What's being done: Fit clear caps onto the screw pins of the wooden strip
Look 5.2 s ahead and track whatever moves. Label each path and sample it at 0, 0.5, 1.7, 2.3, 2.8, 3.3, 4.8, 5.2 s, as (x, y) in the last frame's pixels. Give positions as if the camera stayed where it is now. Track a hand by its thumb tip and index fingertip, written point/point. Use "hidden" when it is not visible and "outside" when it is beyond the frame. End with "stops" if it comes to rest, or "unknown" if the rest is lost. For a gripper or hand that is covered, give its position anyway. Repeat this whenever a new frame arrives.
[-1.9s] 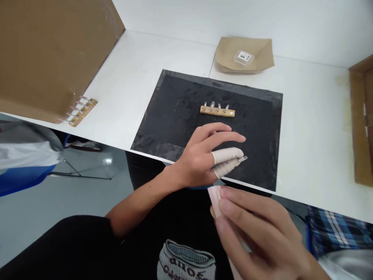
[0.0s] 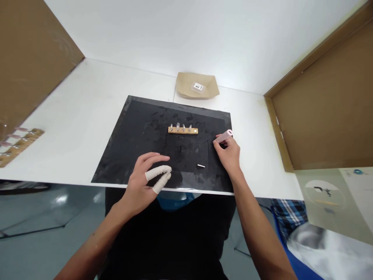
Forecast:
pink pen-shaped tool: (223, 137) (234, 139) (228, 134) stops
clear cap on a metal pin: (170, 172) (167, 190) (170, 196) (178, 188) (179, 187) (192, 150) (198, 129) (197, 131)
left hand: (166, 172)/(171, 170) (164, 187)/(167, 185) (165, 195)/(171, 193) (171, 186)/(177, 185) (173, 186)/(178, 186) (188, 151)/(191, 150) (196, 130)/(196, 131) (194, 134)/(198, 127)
right hand: (216, 141)/(215, 140) (240, 138)/(241, 133) (232, 134)/(232, 128) (230, 130)/(248, 122) (221, 138)/(246, 126) (216, 160)/(235, 151) (208, 165)/(216, 156) (208, 166)/(215, 157)

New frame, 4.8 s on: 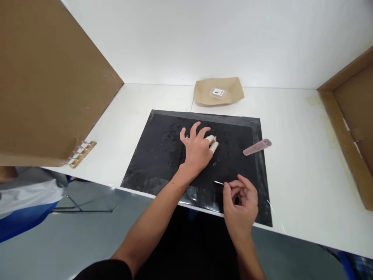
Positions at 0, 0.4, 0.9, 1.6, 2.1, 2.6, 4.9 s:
wooden strip with clear caps: (199, 141) (199, 141) (199, 141) (199, 141) (199, 142) (195, 150) hidden
clear cap on a metal pin: (216, 140) (215, 142) (214, 141) (213, 138) (213, 142) (208, 157) hidden
left hand: (213, 140)/(214, 141) (212, 145)/(216, 137) (213, 144)/(216, 135) (181, 126)/(181, 119) (181, 125)/(177, 115) (179, 125)/(176, 116) unknown
right hand: (227, 183)/(237, 174) (226, 184)/(236, 174) (227, 184)/(236, 175) (220, 162)/(230, 144) (214, 149)/(221, 127) (212, 160)/(209, 139) unknown

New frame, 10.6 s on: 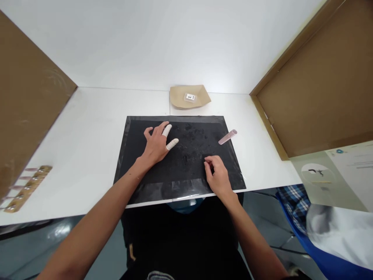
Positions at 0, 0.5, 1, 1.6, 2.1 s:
wooden strip with pinkish caps: (29, 188) (29, 188) (29, 188) (29, 188) (42, 190)
left hand: (175, 137)/(171, 125) (130, 161)/(125, 143) (42, 224)/(24, 222) (31, 211)/outside unknown
right hand: (207, 162)/(204, 160) (208, 164)/(205, 164) (203, 170)/(205, 167) (158, 181)/(159, 180) (66, 185)/(70, 179)

